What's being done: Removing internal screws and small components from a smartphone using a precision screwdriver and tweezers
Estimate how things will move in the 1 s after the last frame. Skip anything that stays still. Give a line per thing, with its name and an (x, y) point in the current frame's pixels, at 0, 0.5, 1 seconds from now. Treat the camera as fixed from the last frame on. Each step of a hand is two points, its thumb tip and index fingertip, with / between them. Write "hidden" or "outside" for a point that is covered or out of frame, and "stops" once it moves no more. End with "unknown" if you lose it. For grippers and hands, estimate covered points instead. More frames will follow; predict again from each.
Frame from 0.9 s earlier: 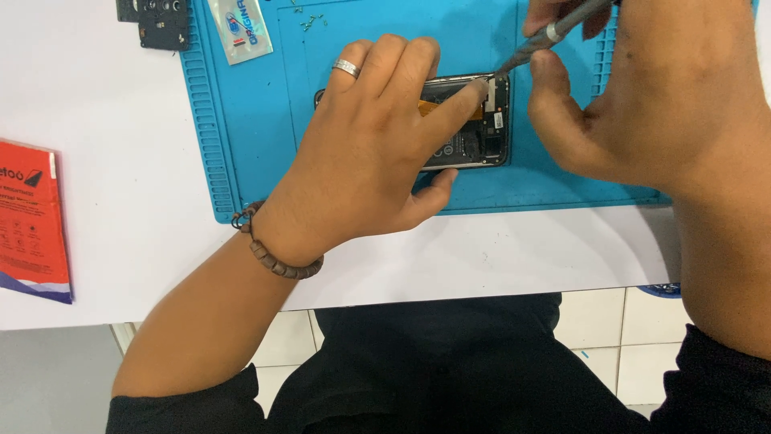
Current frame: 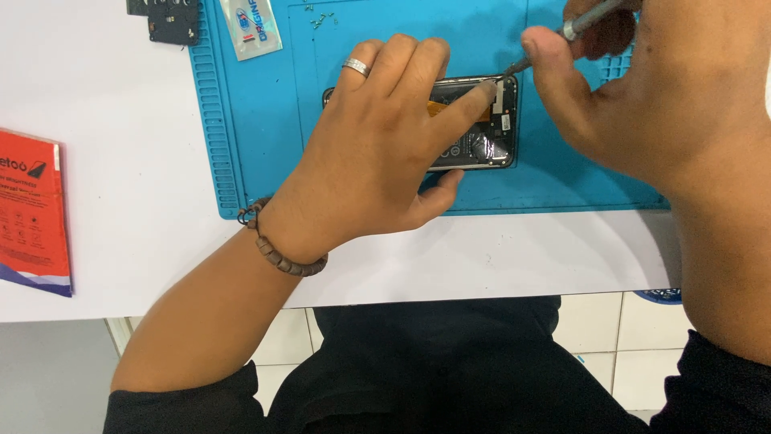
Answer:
left hand: (456, 165)/(483, 90) (456, 164)/(483, 88) (473, 112)/(462, 85)
right hand: (536, 28)/(597, 31) (539, 31)/(591, 28) (562, 38)/(601, 3)

